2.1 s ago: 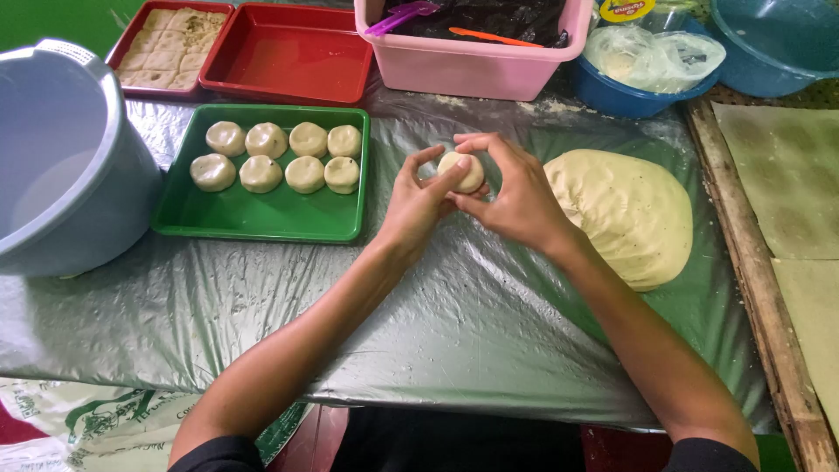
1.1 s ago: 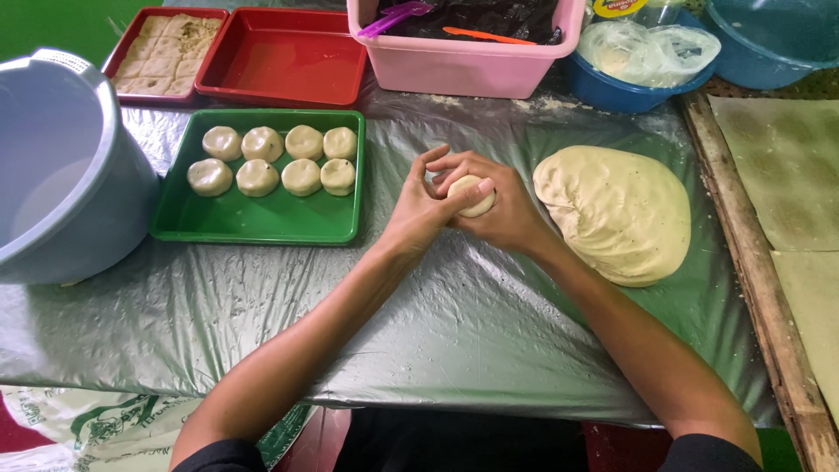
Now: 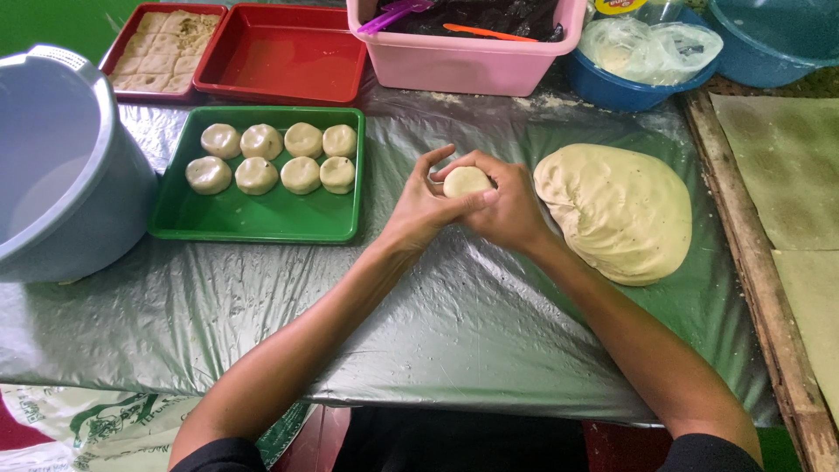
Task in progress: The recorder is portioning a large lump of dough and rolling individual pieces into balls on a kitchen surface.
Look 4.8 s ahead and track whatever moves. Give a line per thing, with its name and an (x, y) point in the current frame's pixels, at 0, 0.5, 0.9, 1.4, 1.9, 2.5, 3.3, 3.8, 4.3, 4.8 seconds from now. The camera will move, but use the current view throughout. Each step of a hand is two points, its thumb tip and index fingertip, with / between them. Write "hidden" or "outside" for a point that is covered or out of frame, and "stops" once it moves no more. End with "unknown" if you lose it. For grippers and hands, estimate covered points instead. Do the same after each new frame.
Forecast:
small round dough ball: (467, 185) (452, 173) (447, 188) (443, 192) (440, 188) (439, 185) (457, 184) (468, 196) stops
left hand: (488, 199)/(448, 149) (476, 174)/(456, 152) (488, 196)/(470, 185) (476, 210)/(460, 181) (477, 207)/(460, 189) (476, 201)/(461, 183) (474, 182)/(443, 149) (477, 189)/(448, 150) (466, 172)/(434, 162) (474, 193)/(447, 174)
right hand: (442, 202)/(438, 172) (446, 202)/(436, 147) (445, 203)/(434, 173) (439, 207)/(427, 179) (433, 208)/(420, 171) (430, 207)/(423, 158) (438, 204)/(438, 167) (440, 209)/(434, 167) (433, 207)/(441, 181) (440, 203)/(447, 186)

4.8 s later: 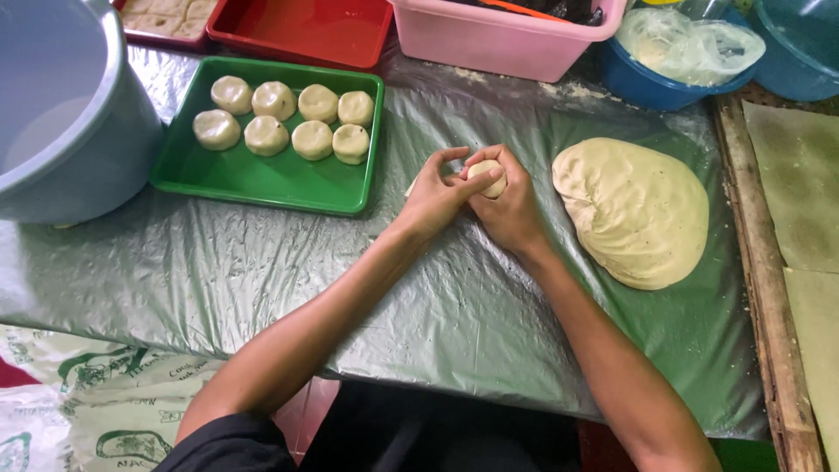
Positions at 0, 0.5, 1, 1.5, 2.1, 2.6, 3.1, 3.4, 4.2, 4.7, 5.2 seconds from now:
small round dough ball: (486, 178) (491, 184) (485, 188) (476, 170) (467, 181) (463, 188) (460, 187) (464, 186) (465, 179) (473, 185) (481, 185)
left hand: (496, 177)/(468, 153) (500, 180)/(486, 154) (497, 175)/(485, 154) (514, 199)/(490, 166) (508, 206)/(486, 192) (494, 212)/(485, 199) (494, 213)/(481, 195) (497, 211)/(483, 194) (506, 202)/(488, 183) (491, 173)/(480, 147) (495, 174)/(470, 147)
right hand: (460, 184)/(469, 166) (466, 184)/(478, 170) (461, 186)/(469, 174) (470, 184)/(478, 148) (478, 187)/(465, 166) (461, 190)/(451, 169) (465, 192)/(447, 168) (459, 189)/(450, 163) (466, 207)/(474, 133) (459, 206)/(463, 160) (461, 202)/(468, 154)

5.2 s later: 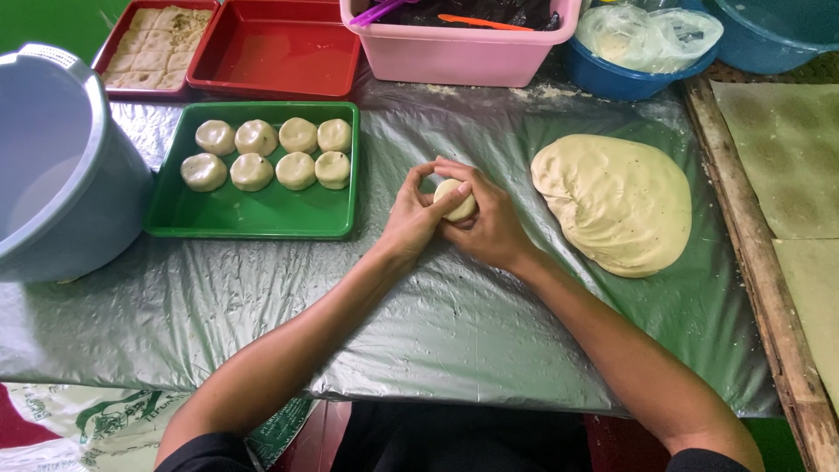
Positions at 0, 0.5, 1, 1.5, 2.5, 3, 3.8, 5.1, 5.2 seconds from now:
small round dough ball: (454, 199) (462, 196) (443, 194) (442, 198) (436, 202) (437, 202) (434, 187) (456, 207) (455, 209)
left hand: (464, 188)/(440, 164) (471, 191)/(453, 170) (485, 218)/(465, 191) (476, 217)/(465, 199) (481, 221)/(464, 197) (478, 224)/(463, 201) (470, 199)/(457, 185) (463, 183)/(446, 167) (463, 183)/(446, 168)
right hand: (436, 218)/(435, 173) (448, 201)/(442, 170) (445, 199)/(438, 177) (459, 203)/(435, 167) (448, 208)/(419, 183) (442, 208)/(420, 180) (438, 224)/(447, 149) (431, 222)/(434, 196) (431, 226)/(431, 189)

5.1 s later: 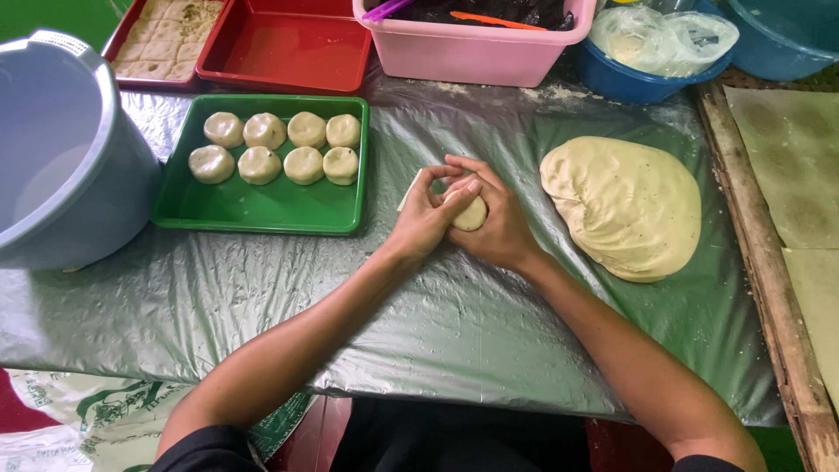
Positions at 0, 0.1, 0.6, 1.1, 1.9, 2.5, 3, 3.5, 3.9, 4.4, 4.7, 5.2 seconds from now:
small round dough ball: (465, 208) (465, 210) (470, 201) (462, 187) (449, 202) (445, 204) (442, 202) (445, 194) (448, 194) (460, 189) stops
left hand: (474, 184)/(456, 168) (473, 184)/(456, 168) (481, 194)/(456, 169) (485, 205)/(471, 185) (487, 224)/(475, 205) (488, 221)/(477, 197) (482, 220)/(469, 203) (481, 213)/(472, 192) (455, 167)/(466, 178) (477, 183)/(456, 166) (476, 187)/(455, 166) (483, 215)/(450, 167)
right hand: (440, 222)/(443, 197) (439, 227)/(441, 190) (444, 218)/(448, 180) (450, 201)/(458, 155) (452, 204)/(430, 180) (442, 209)/(429, 189) (444, 208)/(427, 190) (444, 215)/(439, 163) (437, 217)/(453, 155) (454, 210)/(456, 172) (445, 212)/(447, 165) (452, 212)/(447, 169)

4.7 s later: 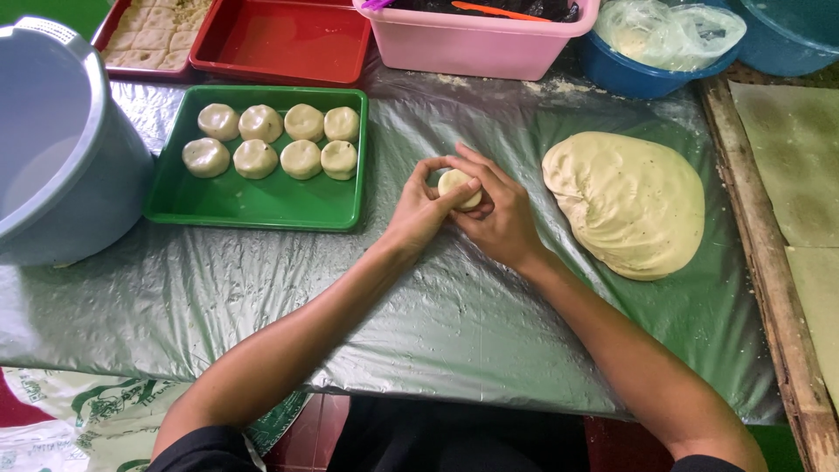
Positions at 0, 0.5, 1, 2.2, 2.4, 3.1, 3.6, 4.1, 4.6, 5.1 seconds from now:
small round dough ball: (459, 190) (459, 188) (493, 158) (176, 178) (166, 178) (170, 199) stops
left hand: (477, 183)/(455, 161) (484, 211)/(450, 161) (466, 181)/(457, 167) (465, 204)/(470, 185) (478, 221)/(473, 182) (483, 220)/(480, 184) (487, 220)/(479, 185) (487, 223)/(475, 187) (478, 220)/(480, 194) (551, 246)/(555, 205)
right hand: (446, 207)/(448, 160) (452, 208)/(447, 164) (480, 160)/(497, 111) (192, 195)/(161, 169) (177, 192)/(151, 168) (162, 170)/(151, 166) (224, 189)/(143, 192) (227, 208)/(143, 201) (535, 177)/(511, 151) (615, 201)/(619, 164)

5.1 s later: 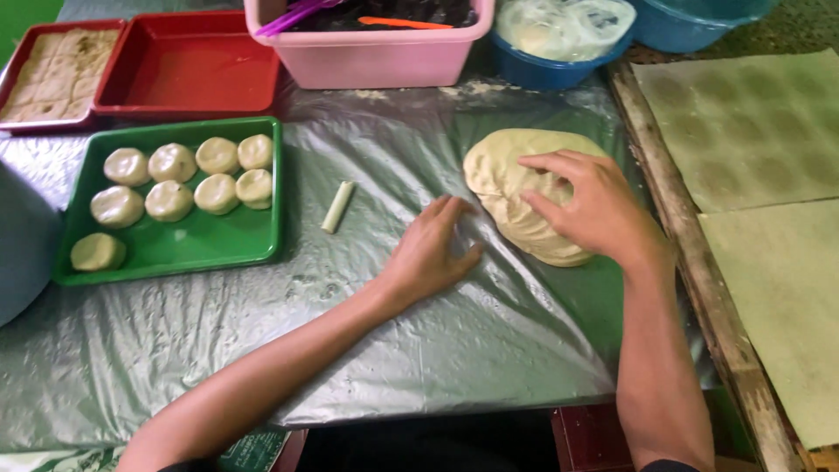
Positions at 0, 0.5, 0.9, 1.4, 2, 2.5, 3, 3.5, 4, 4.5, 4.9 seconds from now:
left hand: (479, 252)/(475, 213) (496, 235)/(483, 170) (479, 225)/(478, 190) (478, 220)/(482, 195) (489, 208)/(483, 209) (473, 191)/(466, 194) (473, 194)/(472, 193) (472, 191)/(471, 189) (466, 184)/(466, 182) (471, 215)/(480, 189) (483, 205)/(481, 195)
right hand: (525, 200)/(521, 165) (537, 187)/(532, 163) (498, 208)/(493, 191) (490, 200)/(483, 201) (495, 200)/(488, 198) (477, 211)/(477, 186) (481, 201)/(476, 200) (490, 188)/(491, 191) (498, 176)/(499, 173) (491, 187)/(484, 188) (489, 188)/(483, 187)

